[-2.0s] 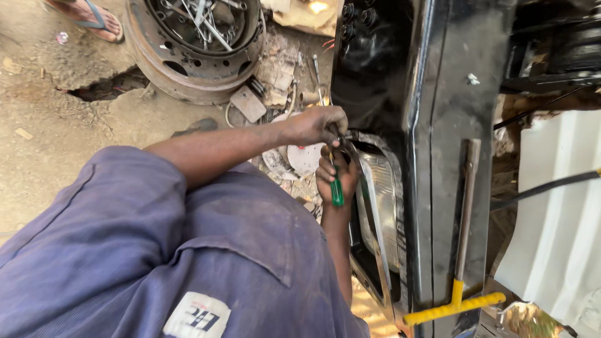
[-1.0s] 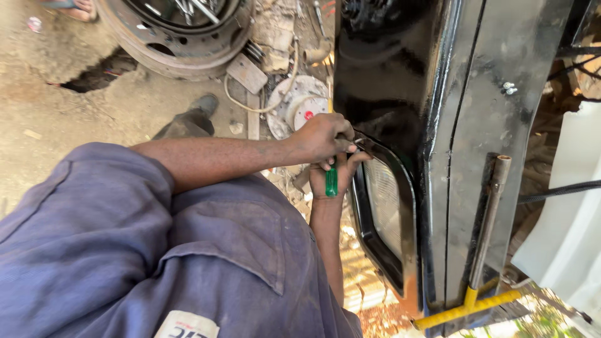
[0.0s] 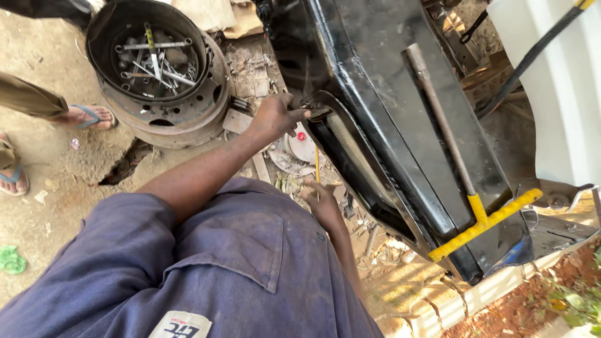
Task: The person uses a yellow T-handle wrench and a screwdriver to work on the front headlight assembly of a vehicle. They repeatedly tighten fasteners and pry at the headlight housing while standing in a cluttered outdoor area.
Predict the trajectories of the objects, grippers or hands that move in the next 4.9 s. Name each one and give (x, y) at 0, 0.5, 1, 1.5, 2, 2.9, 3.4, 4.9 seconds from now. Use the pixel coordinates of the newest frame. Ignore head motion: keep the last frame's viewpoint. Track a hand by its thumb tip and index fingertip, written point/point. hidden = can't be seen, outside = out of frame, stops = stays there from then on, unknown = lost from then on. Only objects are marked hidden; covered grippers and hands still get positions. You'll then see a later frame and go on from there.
green-handled screwdriver with yellow shaft: (317, 175) (316, 191) (328, 198) (396, 38) outside outside hidden hidden
black headlight trim frame: (368, 177) (364, 165) (366, 170) (361, 162) (356, 149) (367, 173) (366, 165) (360, 162)
left hand: (308, 113)/(301, 117) (307, 105)/(303, 114) (313, 111)/(298, 114) (313, 107)/(313, 115) (323, 106)/(317, 117) (319, 107)/(313, 115) (302, 98)/(305, 111) (306, 99)/(301, 112)
right hand: (303, 194)/(304, 182) (311, 219)/(306, 207) (323, 235)/(319, 224) (362, 73)/(391, 34) outside (336, 23)/outside (362, 240)/(368, 234) (397, 234)/(389, 234)

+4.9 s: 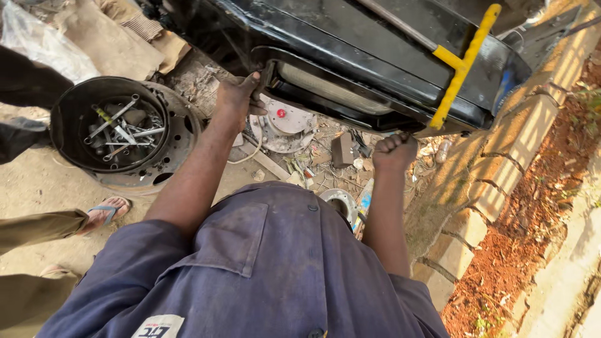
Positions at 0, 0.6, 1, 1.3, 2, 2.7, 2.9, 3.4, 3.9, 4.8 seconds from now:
yellow T-handle socket wrench: (409, 31) (409, 31) (409, 31) (409, 31) (409, 31) (409, 31) (409, 31) (409, 31) (409, 31) (416, 102)
black headlight trim frame: (338, 96) (343, 90) (347, 91) (349, 86) (340, 89) (335, 89) (335, 89) (337, 89) (336, 89) (347, 86)
left hand: (257, 72)/(261, 86) (262, 71)/(263, 85) (270, 77)/(259, 82) (268, 71)/(272, 85) (271, 76)/(257, 77) (261, 73)/(267, 87) (263, 72)/(265, 82) (266, 75)/(267, 83) (269, 77)/(264, 83) (285, 168)/(289, 169)
right hand: (410, 137)/(404, 141) (415, 138)/(406, 138) (508, 101)/(509, 97) (441, 69)/(441, 60) (333, 81)/(350, 37) (331, 82)/(349, 41) (332, 83)/(349, 41) (332, 82)/(350, 41) (360, 64)/(382, 37) (399, 120)/(406, 113)

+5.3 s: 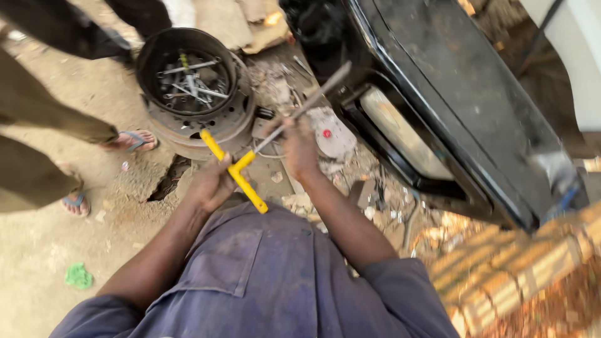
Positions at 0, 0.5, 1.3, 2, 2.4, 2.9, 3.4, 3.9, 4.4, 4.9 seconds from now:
yellow T-handle socket wrench: (280, 130) (278, 142) (280, 142) (281, 138) (285, 139) (285, 138) (282, 134) (284, 133) (286, 128) (285, 128)
left hand: (229, 153)/(240, 155) (231, 167)/(240, 169) (249, 179)/(246, 171) (241, 181)/(252, 180) (240, 176)/(228, 163) (241, 177)/(220, 156) (248, 171)/(245, 155) (251, 172)/(252, 166) (257, 161)/(262, 147) (257, 165)/(256, 155)
right hand: (289, 117)/(285, 115) (336, 89)/(329, 77) (339, 92)/(327, 77) (339, 83)/(327, 73) (345, 78)/(331, 71) (345, 81)/(328, 73) (304, 97)/(290, 111) (296, 98)/(286, 113) (285, 100)/(279, 117) (284, 102)/(278, 116)

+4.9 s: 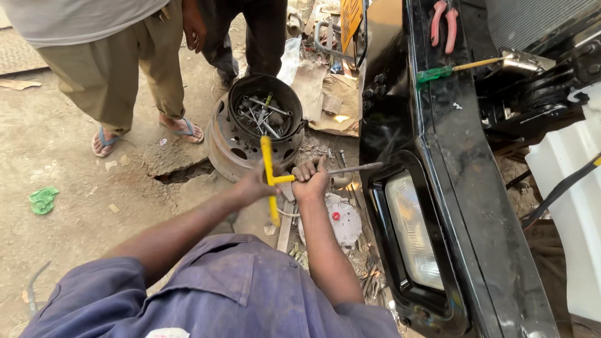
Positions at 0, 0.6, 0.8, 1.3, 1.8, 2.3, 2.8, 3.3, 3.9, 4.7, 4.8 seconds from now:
left hand: (277, 186)/(280, 180) (254, 175)/(254, 169) (269, 189)/(277, 186) (275, 197)/(274, 179) (269, 191)/(269, 176) (256, 184)/(246, 160) (257, 186)/(253, 175) (270, 188)/(268, 187) (265, 194)/(260, 169) (267, 191)/(262, 172) (259, 190)/(256, 175)
right hand: (327, 157)/(317, 162) (326, 156)/(317, 161) (326, 157)/(317, 162) (328, 155)/(319, 162) (329, 157)/(319, 165) (326, 155)/(317, 162) (329, 156)/(319, 167) (332, 154)/(323, 164) (317, 158)/(307, 169) (320, 155)/(312, 163) (320, 155)/(312, 164)

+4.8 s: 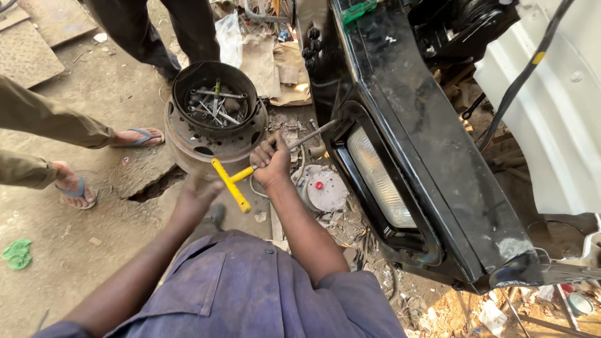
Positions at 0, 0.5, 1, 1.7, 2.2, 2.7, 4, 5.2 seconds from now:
yellow T-handle socket wrench: (274, 157) (274, 157) (272, 156) (275, 154) (278, 155) (277, 153) (276, 154) (288, 283)
left hand: (226, 183)/(220, 170) (232, 189)/(233, 186) (233, 181)/(229, 174) (216, 176)/(237, 196) (235, 179)/(237, 160) (234, 180)/(230, 156) (234, 178)/(232, 150) (314, 266)/(309, 277)
right hand: (280, 131)/(274, 142) (281, 130)/(275, 140) (283, 129)/(278, 142) (287, 126)/(281, 144) (290, 127)/(284, 141) (291, 125)/(285, 138) (289, 124)/(282, 134) (312, 274)/(320, 261)

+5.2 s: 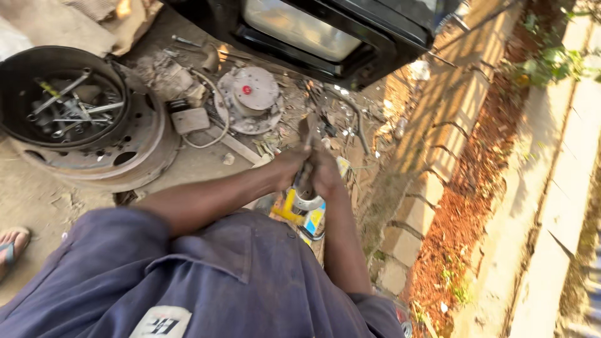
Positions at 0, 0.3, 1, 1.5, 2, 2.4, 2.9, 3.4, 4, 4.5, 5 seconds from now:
yellow T-handle socket wrench: (303, 174) (332, 151) (348, 151) (353, 149) (351, 148) (347, 146) (337, 141) (333, 142) (340, 145) (342, 141) (341, 137)
left hand: (309, 145)/(313, 156) (339, 134)/(340, 143) (369, 91)/(369, 93) (370, 90)/(368, 74) (365, 112)/(368, 119) (359, 137)/(358, 147) (351, 127)/(350, 138) (347, 122)/(348, 135) (354, 123)/(352, 129) (355, 119)/(355, 126) (355, 117)/(355, 124)
right hand: (313, 152)/(309, 139) (318, 200)/(331, 176) (334, 189)/(348, 176) (343, 192)/(353, 185) (353, 190)/(344, 182) (340, 190)/(342, 185) (335, 184)/(318, 181) (330, 184)/(319, 186) (344, 188)/(333, 185) (335, 180)/(323, 180) (328, 188)/(327, 192)

